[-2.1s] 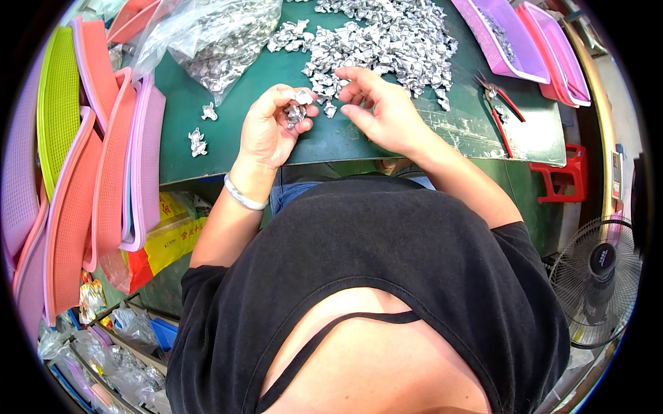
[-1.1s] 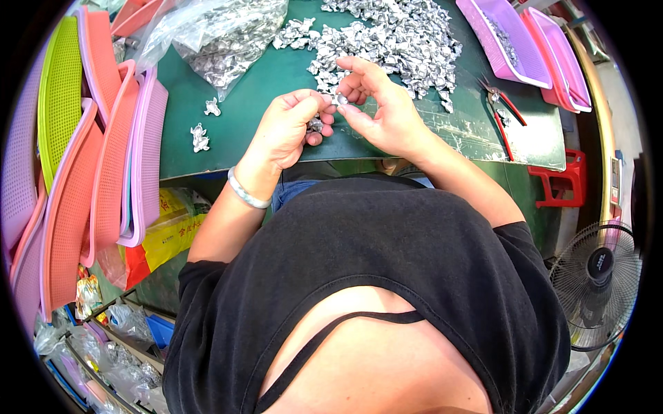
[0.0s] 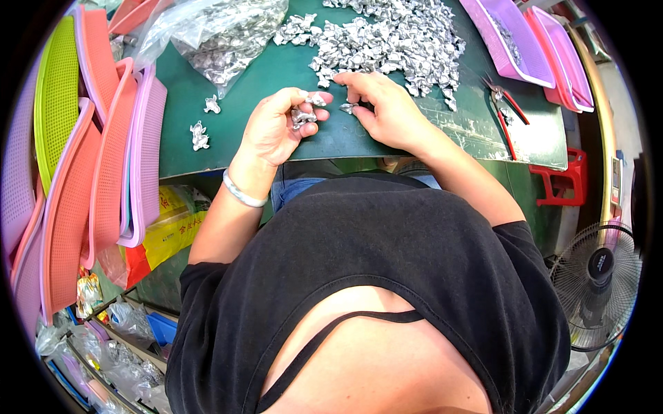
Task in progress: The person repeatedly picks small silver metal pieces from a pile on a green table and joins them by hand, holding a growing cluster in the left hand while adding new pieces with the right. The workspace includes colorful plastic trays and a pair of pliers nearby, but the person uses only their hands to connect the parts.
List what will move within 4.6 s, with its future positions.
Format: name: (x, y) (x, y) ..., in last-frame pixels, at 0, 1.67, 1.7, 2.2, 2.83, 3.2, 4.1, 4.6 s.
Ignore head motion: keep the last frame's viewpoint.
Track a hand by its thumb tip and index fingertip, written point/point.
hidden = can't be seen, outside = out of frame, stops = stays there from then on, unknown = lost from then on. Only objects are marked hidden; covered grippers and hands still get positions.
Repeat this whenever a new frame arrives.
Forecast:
bunch of silver metal pieces: (301, 118) (332, 124) (332, 124) (330, 120) (323, 118) (321, 116) (308, 110) (327, 120)
small silver metal piece: (348, 107) (352, 91) (352, 92) (349, 91) (346, 91) (345, 91) hidden hidden
left hand: (301, 90)/(304, 103) (348, 102)/(351, 105) (349, 101)/(351, 104) (341, 94)/(347, 105) (331, 89)/(340, 103) (329, 87)/(337, 101) (312, 86)/(325, 89) (338, 92)/(345, 103)
right hand: (358, 108)/(341, 82) (359, 82)/(353, 62) (359, 83)/(354, 62) (357, 92)/(347, 60) (357, 95)/(348, 62) (358, 95)/(349, 62) (364, 97)/(342, 74) (360, 94)/(352, 53)

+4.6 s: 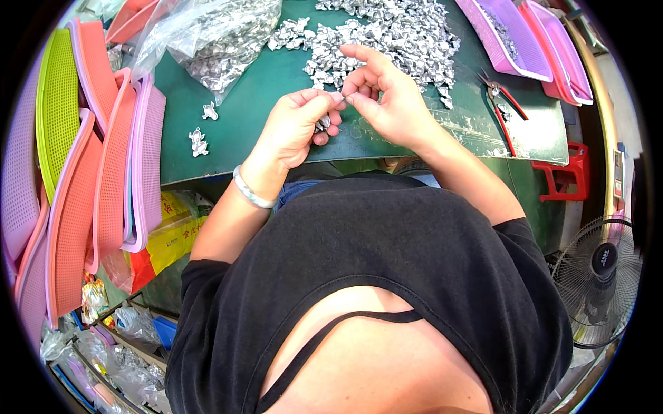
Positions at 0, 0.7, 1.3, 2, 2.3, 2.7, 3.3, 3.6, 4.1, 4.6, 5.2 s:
bunch of silver metal pieces: (322, 123) (314, 120) (312, 119) (305, 118) (309, 123) (320, 125) (318, 126) (316, 126) (316, 126) (311, 122) (304, 117)
small silver metal piece: hidden hidden (345, 97) (345, 97) (350, 91) (348, 98) (345, 95) (342, 95) (341, 96) (330, 94) hidden
left hand: (332, 95)/(340, 105) (324, 92)/(331, 103) (319, 94)/(323, 104) (312, 95)/(317, 92) (319, 94)/(326, 98) (332, 91)/(340, 103) (328, 92)/(336, 103) (328, 92)/(335, 104) (327, 93)/(334, 104) (315, 95)/(321, 98) (302, 87)/(315, 98)
right hand: (355, 96)/(344, 55) (363, 102)/(349, 73) (362, 100)/(345, 68) (354, 96)/(331, 73) (361, 92)/(346, 62) (358, 101)/(344, 64) (354, 102)/(347, 53) (352, 104)/(347, 51) (353, 102)/(345, 53) (364, 96)/(348, 58) (355, 102)/(331, 76)

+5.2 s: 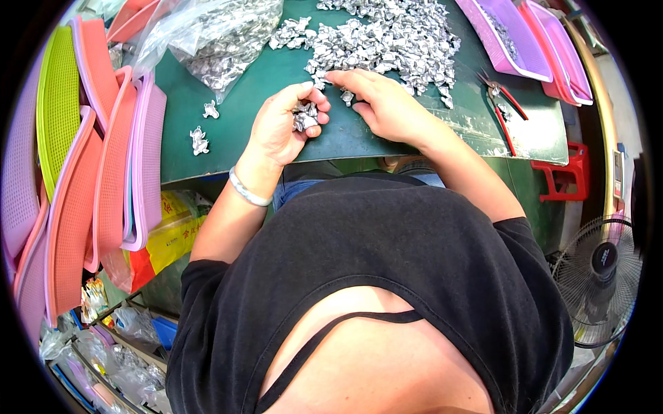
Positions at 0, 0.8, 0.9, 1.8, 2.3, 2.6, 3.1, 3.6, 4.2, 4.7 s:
bunch of silver metal pieces: (305, 116) (320, 122) (320, 123) (314, 120) (312, 120) (310, 119) (281, 107) outside hidden hidden
small silver metal piece: (347, 97) (344, 95) (345, 95) (338, 92) (335, 92) (324, 95) (293, 67) outside hidden hidden
left hand: (303, 86)/(315, 97) (329, 93)/(338, 103) (331, 93)/(338, 103) (323, 91)/(330, 103) (321, 93)/(330, 103) (318, 93)/(326, 102) (285, 75)/(290, 83) outside outside (338, 111)/(338, 93)
right hand: (355, 101)/(332, 75) (354, 101)/(338, 58) (354, 102)/(339, 57) (356, 102)/(343, 57) (356, 102)/(344, 56) (361, 93)/(347, 54) (357, 95)/(339, 68) (353, 96)/(336, 71) (351, 92)/(342, 59) (360, 105)/(346, 71)

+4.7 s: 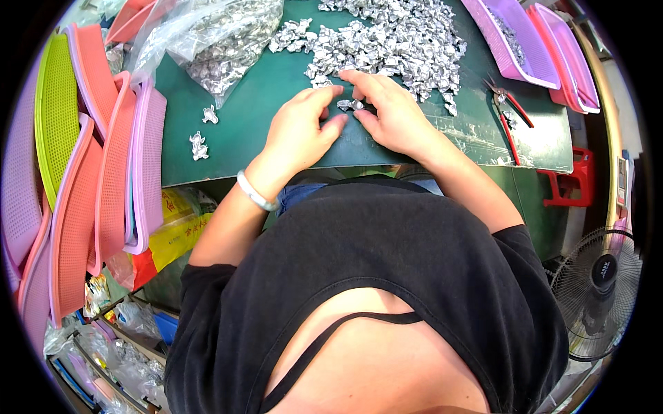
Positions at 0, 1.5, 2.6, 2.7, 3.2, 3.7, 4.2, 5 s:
left hand: (338, 117)/(338, 98) (324, 98)/(333, 111) (315, 107)/(321, 114) (307, 105)/(313, 111) (324, 109)/(333, 101) (327, 102)/(332, 99) (324, 99)/(332, 102) (322, 102)/(331, 104)
right hand: (361, 112)/(346, 76) (357, 110)/(348, 69) (348, 110)/(333, 82) (348, 110)/(334, 82) (350, 105)/(334, 73) (351, 107)/(336, 72) (350, 109)/(342, 68) (349, 108)/(341, 71)

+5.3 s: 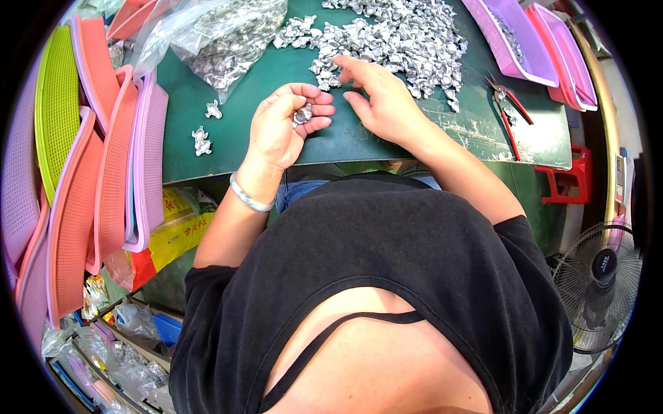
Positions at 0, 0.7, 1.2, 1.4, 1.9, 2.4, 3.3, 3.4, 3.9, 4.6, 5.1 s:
bunch of silver metal pieces: (302, 115) (301, 119) (299, 120) (306, 124) (306, 126) (310, 128) (300, 126) (300, 126) (291, 126) (294, 126) (300, 125)
small silver metal piece: hidden (330, 90) (332, 96) (339, 104) (337, 102) (335, 101) (322, 97) (322, 97) (309, 99) hidden hidden
left hand: (303, 95)/(316, 92) (308, 96)/(316, 93) (306, 97)/(314, 95) (315, 100)/(324, 98) (314, 104)/(324, 101) (322, 101)/(329, 107) (309, 99)/(316, 108) (309, 99)/(315, 108) (296, 105)/(305, 103) (300, 98)/(310, 105) (308, 99)/(314, 106)
right hand: (350, 96)/(340, 63) (335, 95)/(329, 63) (345, 90)/(327, 68) (350, 97)/(329, 71) (341, 107)/(330, 70) (344, 108)/(336, 62) (336, 107)/(315, 76) (336, 108)/(315, 78) (333, 100)/(311, 72) (327, 100)/(306, 63) (333, 98)/(315, 58)

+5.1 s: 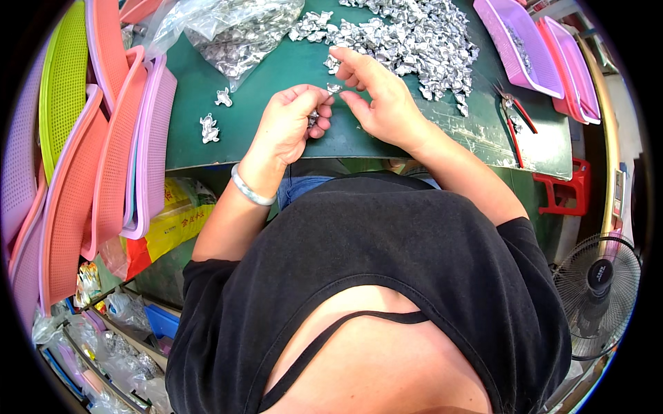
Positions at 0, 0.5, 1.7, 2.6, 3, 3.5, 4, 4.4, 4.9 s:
bunch of silver metal pieces: (312, 118) (310, 118) (316, 115) (315, 114) (317, 112) (322, 119) (340, 116) (333, 115) (331, 114)
small silver metal piece: hidden hidden hidden hidden (369, 83) (365, 85) (353, 79) stops
left hand: (321, 92)/(328, 100) (321, 91)/(325, 102) (324, 86)/(331, 96) (322, 88)/(325, 97) (324, 90)/(324, 95) (335, 93)/(340, 94) (354, 85)/(361, 92) (341, 82)/(358, 99) (342, 82)/(350, 98)
right hand: (347, 94)/(334, 51) (354, 94)/(338, 64) (360, 81)/(351, 46) (387, 79)/(368, 56) (386, 83)/(372, 54) (372, 82)/(358, 57) (364, 76)/(360, 46) (364, 84)/(352, 51) (370, 84)/(363, 51)

